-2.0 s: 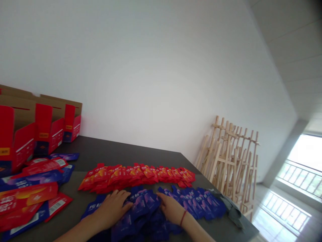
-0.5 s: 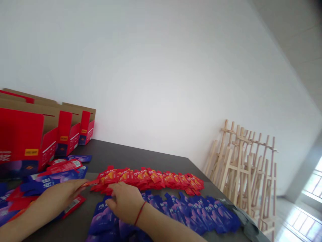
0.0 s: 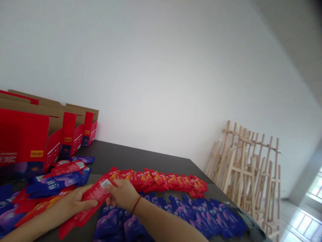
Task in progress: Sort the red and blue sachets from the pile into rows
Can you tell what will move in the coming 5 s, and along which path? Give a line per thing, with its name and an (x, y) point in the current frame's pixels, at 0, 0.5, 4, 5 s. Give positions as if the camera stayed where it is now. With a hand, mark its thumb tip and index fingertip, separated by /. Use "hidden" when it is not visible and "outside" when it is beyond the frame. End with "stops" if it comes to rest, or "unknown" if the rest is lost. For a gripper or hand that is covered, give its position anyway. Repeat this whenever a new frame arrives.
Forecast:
red sachet: (100, 192) (98, 170) hidden hidden
red sachet: (76, 218) (52, 209) (68, 206) (105, 183)
blue sachet: (52, 221) (52, 221) (92, 241) (85, 230)
left hand: (100, 200)/(99, 202) (68, 179)/(70, 179) (54, 220)/(81, 194) unknown
right hand: (103, 190)/(103, 196) (107, 172)/(108, 172) outside (113, 178)/(109, 179)

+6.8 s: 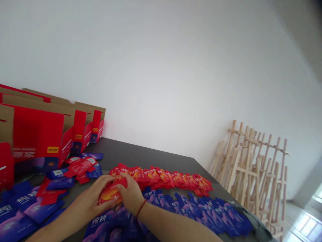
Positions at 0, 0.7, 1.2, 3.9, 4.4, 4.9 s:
red sachet: (112, 191) (131, 195) (132, 178) hidden hidden hidden
red sachet: (80, 168) (80, 168) (80, 168) (124, 176) hidden hidden
red sachet: hidden hidden hidden (84, 168) (89, 170) (98, 176)
right hand: (117, 188)/(118, 175) (140, 187)/(132, 188) (130, 180)/(130, 178) (126, 172)/(126, 169) unknown

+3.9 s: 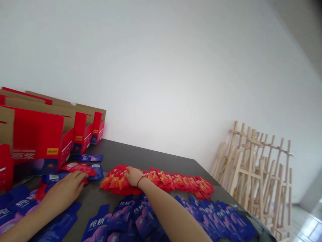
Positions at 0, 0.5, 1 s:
red sachet: (83, 170) (88, 172) (97, 178)
left hand: (84, 182)/(89, 179) (84, 168)/(91, 166) (89, 183)/(99, 179)

